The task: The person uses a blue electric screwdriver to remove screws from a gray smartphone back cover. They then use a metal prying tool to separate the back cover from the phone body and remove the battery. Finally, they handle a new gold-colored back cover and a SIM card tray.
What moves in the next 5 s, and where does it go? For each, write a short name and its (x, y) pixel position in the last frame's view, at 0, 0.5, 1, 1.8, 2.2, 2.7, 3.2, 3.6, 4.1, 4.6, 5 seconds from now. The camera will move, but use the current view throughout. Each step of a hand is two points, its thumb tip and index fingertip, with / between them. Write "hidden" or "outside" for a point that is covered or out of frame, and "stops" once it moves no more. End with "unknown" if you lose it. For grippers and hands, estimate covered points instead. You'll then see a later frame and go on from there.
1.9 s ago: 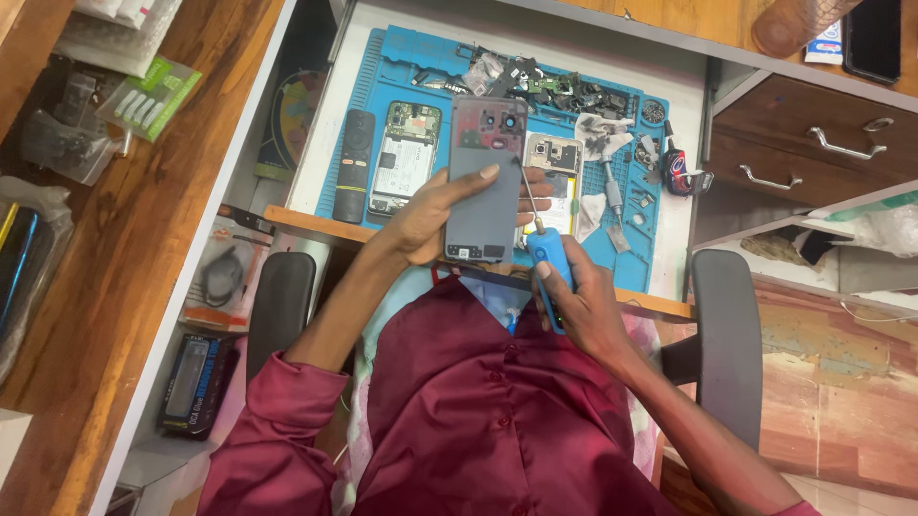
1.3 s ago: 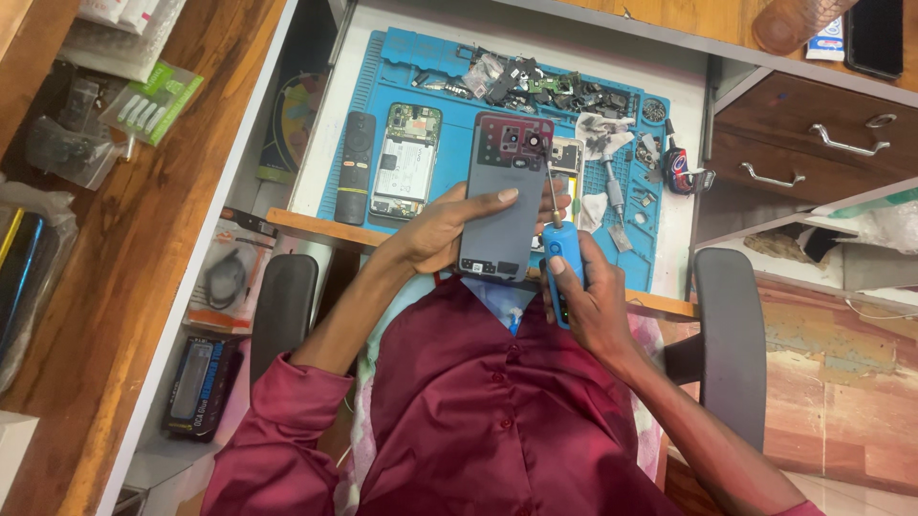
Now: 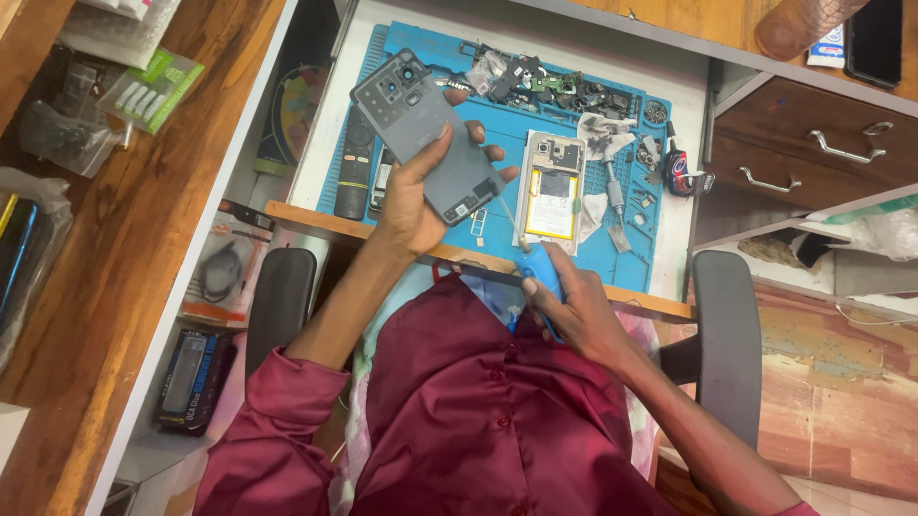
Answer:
gray smartphone back cover: (426, 138) (427, 139) (418, 145) (424, 167) (417, 163) (435, 153) (502, 216) (504, 214) (490, 192) (528, 211) (536, 217)
blue electric screwdriver: (538, 274) (523, 284) (529, 281) (514, 295) (517, 296) (529, 292) (506, 307) (495, 309) (536, 293) (558, 300) (560, 297)
left hand: (447, 131)/(461, 97) (448, 131)/(455, 97) (428, 139)/(436, 103) (476, 157)/(478, 124) (463, 153)/(469, 121) (412, 129)/(460, 103) (505, 165)/(567, 220) (501, 166)/(560, 183) (493, 166)/(471, 92) (548, 218)/(564, 236) (545, 220)/(576, 219)
right hand: (525, 282)/(521, 252) (510, 298)/(511, 264) (515, 289)/(514, 257) (501, 301)/(498, 271) (505, 299)/(500, 269) (516, 304)/(514, 272) (498, 326)/(492, 289) (489, 328)/(482, 294) (526, 297)/(512, 273) (561, 255)/(541, 257) (560, 253)/(545, 265)

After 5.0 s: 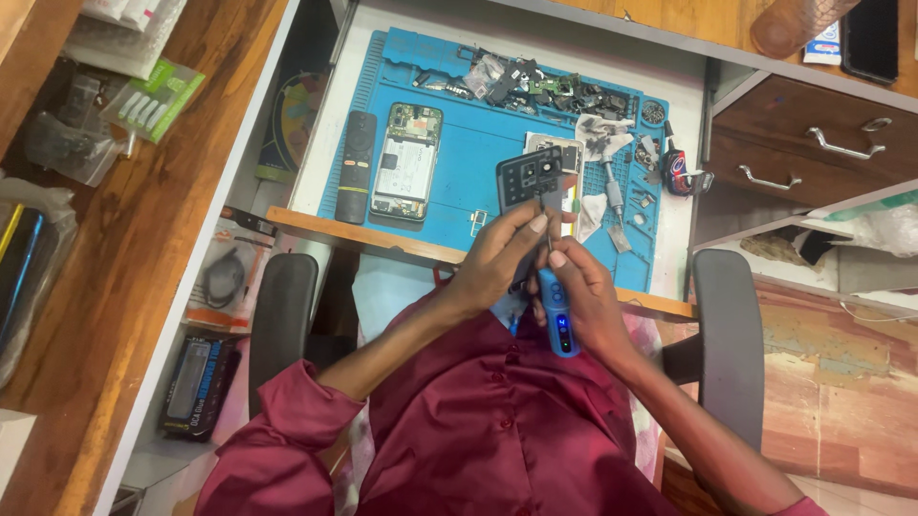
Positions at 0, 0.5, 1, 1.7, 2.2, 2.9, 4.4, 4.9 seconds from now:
gray smartphone back cover: (529, 218) (414, 131) (544, 234) (510, 226) (495, 203) (492, 202) (459, 178) (454, 173)
blue electric screwdriver: (555, 297) (516, 338) (603, 275) (810, 241) (818, 249) (814, 247) (819, 251) (826, 248)
left hand: (539, 220)/(569, 219) (407, 127)/(431, 142) (550, 264)/(550, 259) (522, 216)/(536, 137) (491, 182)/(519, 150) (486, 176)/(523, 165) (448, 149)/(482, 140) (443, 146)/(475, 131)
right hand: (555, 253)/(539, 265) (508, 301)/(500, 309) (564, 254)/(570, 251) (803, 201)/(810, 190) (843, 202)/(840, 206) (818, 198)/(835, 193) (853, 186)/(856, 192) (871, 183)/(867, 188)

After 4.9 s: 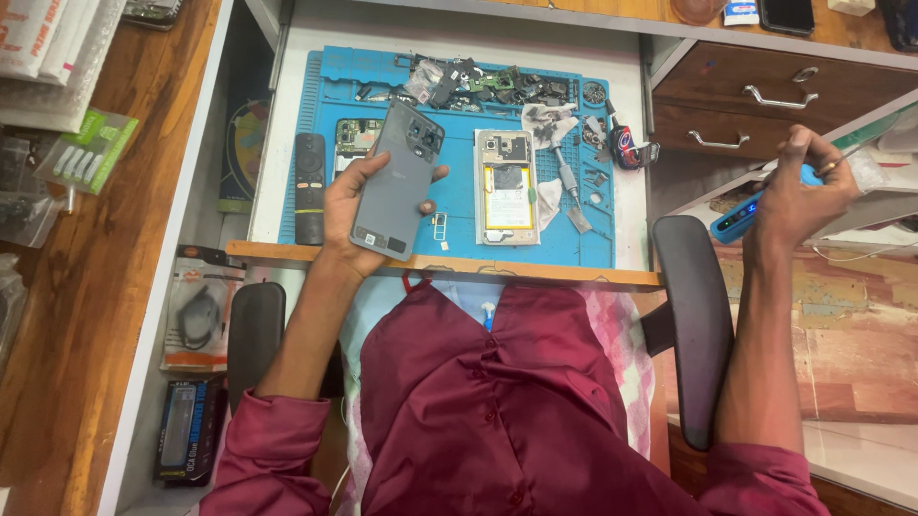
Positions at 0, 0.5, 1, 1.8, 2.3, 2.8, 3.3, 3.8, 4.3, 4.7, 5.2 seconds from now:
gray smartphone back cover: (397, 179) (397, 182) (400, 183) (403, 183) (404, 187) (403, 187) (410, 193) (403, 192) (449, 208) (452, 215) (450, 217)
blue electric screwdriver: (769, 199) (771, 199) (764, 210) (765, 212) (756, 216) (745, 230) (767, 202) (468, 369) (474, 317) (476, 312) (482, 303)
left hand: (379, 154)/(412, 135) (378, 155)/(411, 140) (382, 156)/(416, 140) (388, 157)/(419, 139) (389, 159)/(420, 144) (389, 158)/(418, 138) (385, 158)/(441, 152) (373, 161)/(429, 146) (422, 175)/(476, 177) (427, 181)/(482, 187) (424, 181)/(480, 188)
right hand: (799, 131)/(797, 137) (783, 134)/(800, 128) (779, 143)/(774, 151) (803, 131)/(769, 167) (735, 166)/(785, 147) (720, 188)/(750, 171) (783, 149)/(824, 129) (435, 390)/(440, 366) (462, 333)/(440, 287) (465, 325)/(448, 285) (474, 317)/(451, 277)

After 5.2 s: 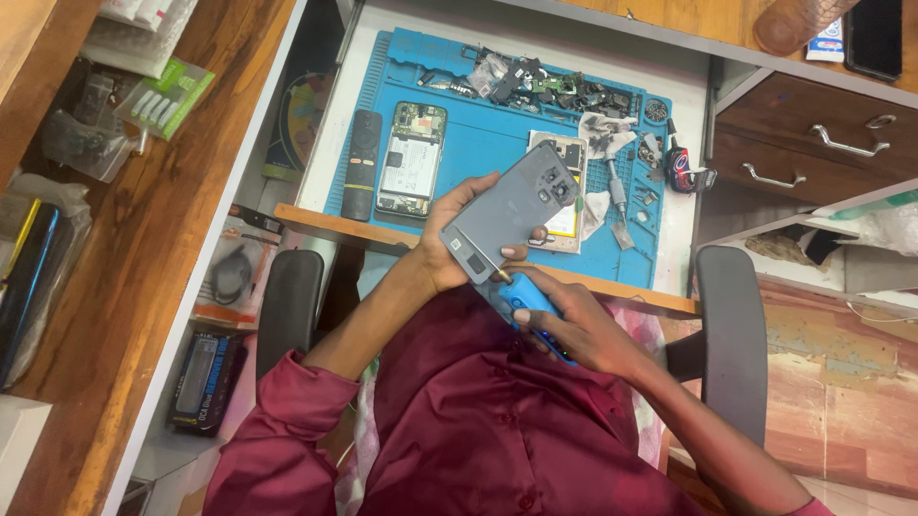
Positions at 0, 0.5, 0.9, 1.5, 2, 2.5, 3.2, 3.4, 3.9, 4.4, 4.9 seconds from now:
gray smartphone back cover: (509, 214) (513, 217) (513, 217) (513, 216) (518, 216) (521, 212) (538, 205) (539, 202) (541, 203) (541, 203) (531, 191)
blue electric screwdriver: (528, 302) (524, 308) (521, 305) (524, 303) (526, 301) (536, 296) (552, 279) (555, 277) (576, 259) (615, 241) (561, 273)
left hand: (489, 174)/(543, 189) (495, 178)/(547, 191) (494, 177)/(547, 190) (495, 177)/(549, 193) (492, 176)/(552, 188) (495, 175)/(552, 188) (481, 165)/(559, 192) (485, 164)/(557, 183) (498, 171)/(556, 174) (506, 169)/(564, 182) (498, 163)/(551, 153)
right hand: (519, 314)/(500, 272) (514, 321)/(497, 284) (510, 318)/(497, 281) (511, 315)/(501, 270) (511, 308)/(504, 264) (519, 297)/(511, 281) (538, 282)/(533, 253) (540, 278)/(536, 265) (561, 260)/(560, 262) (600, 231)/(594, 224) (546, 290)/(549, 252)

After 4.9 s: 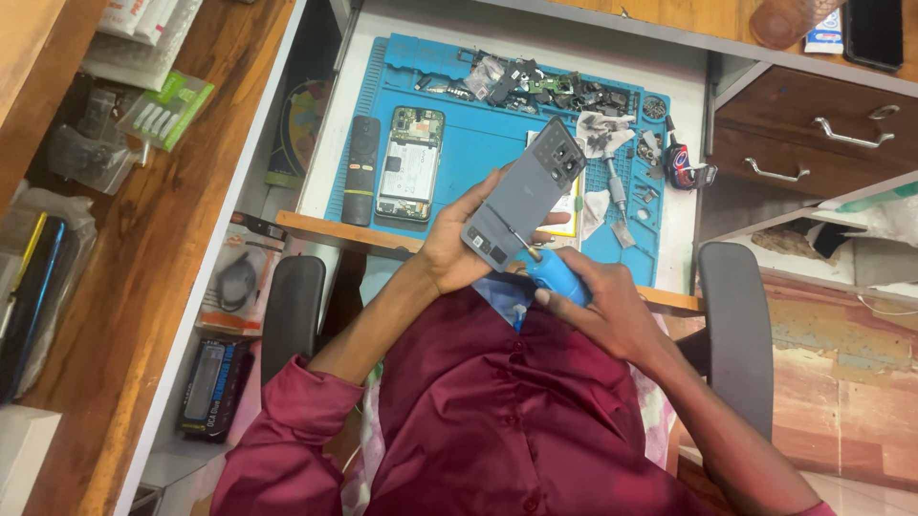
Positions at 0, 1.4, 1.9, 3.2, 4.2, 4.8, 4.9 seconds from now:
gray smartphone back cover: (524, 195) (527, 221) (522, 226) (527, 217) (517, 257) stops
blue electric screwdriver: (556, 275) (575, 256) (602, 241) (610, 236) (588, 248) stops
left hand: (490, 168)/(542, 157) (496, 181)/(549, 216) (504, 194)/(553, 204) (502, 190)/(547, 178) (524, 196)/(560, 191) (526, 196)/(549, 205) (521, 202)/(541, 212)
right hand: (542, 293)/(544, 255) (556, 267)/(562, 248) (582, 247)/(597, 240) (594, 239)/(599, 230) (569, 253)/(581, 251) (571, 265)/(582, 227) (573, 265)/(583, 226)

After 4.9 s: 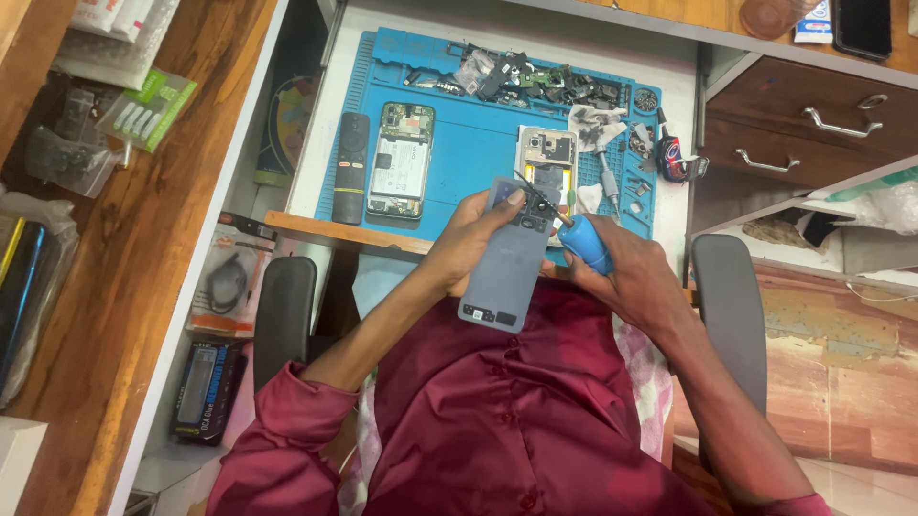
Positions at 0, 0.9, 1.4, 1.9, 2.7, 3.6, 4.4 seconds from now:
gray smartphone back cover: (508, 255) (494, 227) (494, 228) (505, 225) (502, 221) (497, 220) (488, 214)
blue electric screwdriver: (585, 245) (576, 245) (572, 248) (567, 250) (568, 251) (569, 249) (606, 233)
left hand: (516, 196)/(537, 206) (495, 166)/(529, 165) (491, 167)/(524, 163) (494, 171)/(523, 157) (491, 170)/(520, 152) (487, 168)/(513, 157) (475, 163)/(495, 146)
right hand: (569, 259)/(579, 220) (557, 256)/(567, 227) (555, 258)/(567, 230) (548, 257)/(556, 230) (551, 263)/(562, 226) (553, 256)/(564, 231) (586, 233)/(592, 214)

